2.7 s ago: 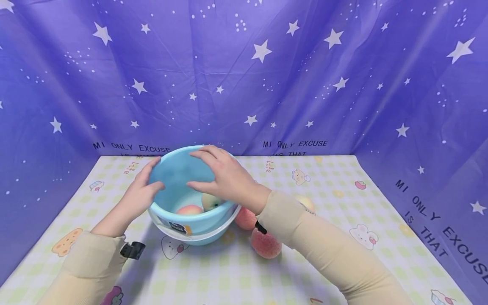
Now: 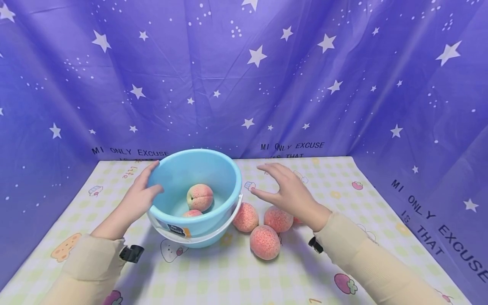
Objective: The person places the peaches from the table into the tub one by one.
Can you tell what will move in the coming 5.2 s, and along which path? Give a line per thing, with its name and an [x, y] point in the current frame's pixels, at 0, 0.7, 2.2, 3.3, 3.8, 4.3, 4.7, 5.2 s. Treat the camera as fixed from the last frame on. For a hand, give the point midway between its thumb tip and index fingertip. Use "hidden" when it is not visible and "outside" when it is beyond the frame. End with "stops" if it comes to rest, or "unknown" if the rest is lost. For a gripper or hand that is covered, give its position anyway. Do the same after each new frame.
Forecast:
right hand: [262, 180] [281, 187] [301, 204] [303, 207] [301, 209] [301, 210] [303, 209] [305, 206]

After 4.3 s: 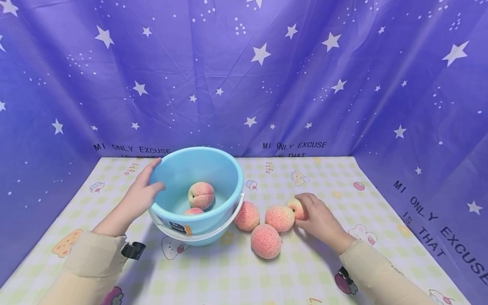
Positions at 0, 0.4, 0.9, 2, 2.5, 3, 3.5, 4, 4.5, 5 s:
pale yellow and pink peach: [298, 208] [299, 208] [302, 205] [300, 194] [297, 189] [295, 184] [292, 179] [287, 175] [283, 170] [276, 166]
right hand: [303, 209] [304, 208] [307, 205] [306, 194] [303, 189] [301, 184] [298, 180] [292, 177] [288, 172] [281, 168]

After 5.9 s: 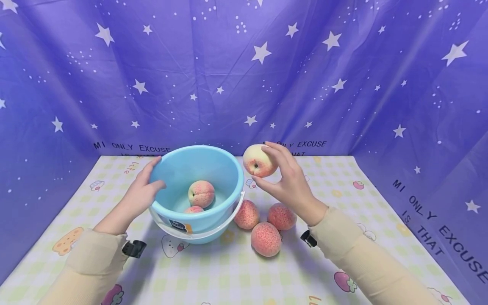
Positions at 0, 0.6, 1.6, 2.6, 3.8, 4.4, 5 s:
pale yellow and pink peach: [260, 161] [247, 158] [222, 161] [202, 166] [215, 205] stops
right hand: [265, 164] [252, 161] [226, 162] [205, 168] [206, 172] [217, 171] [234, 175]

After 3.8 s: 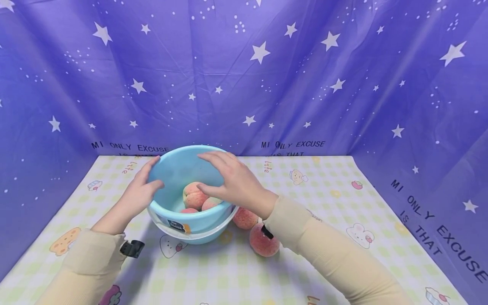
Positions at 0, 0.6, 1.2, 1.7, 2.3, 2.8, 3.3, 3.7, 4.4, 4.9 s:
right hand: [204, 172] [215, 171] [233, 175] [249, 183] [258, 202] [262, 219] [263, 228] [264, 234] [261, 240] [260, 241]

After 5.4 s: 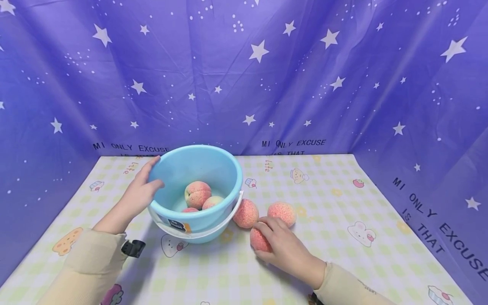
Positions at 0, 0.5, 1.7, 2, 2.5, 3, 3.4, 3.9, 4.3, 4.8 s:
speckled pink peach: [265, 239] [264, 239] [265, 236] [265, 234] [265, 232] [265, 231] [267, 225] [266, 212] [265, 204] [261, 191]
right hand: [260, 239] [260, 239] [262, 237] [262, 235] [263, 233] [263, 233] [264, 226] [263, 212] [263, 204] [258, 191]

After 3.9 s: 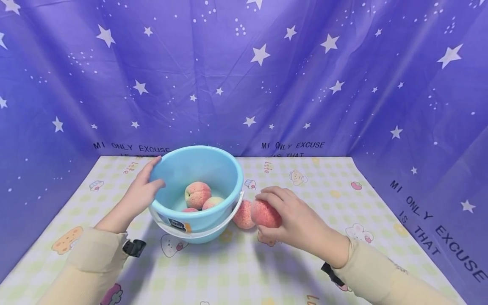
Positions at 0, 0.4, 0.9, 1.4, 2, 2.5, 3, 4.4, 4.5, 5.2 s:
speckled pink peach: [267, 213] [266, 204] [262, 191] [250, 177] [232, 170] [219, 169] [211, 170] [206, 169] [207, 177] [194, 196]
right hand: [264, 213] [264, 204] [259, 191] [246, 176] [229, 169] [216, 170] [208, 169] [205, 168] [205, 169] [211, 171]

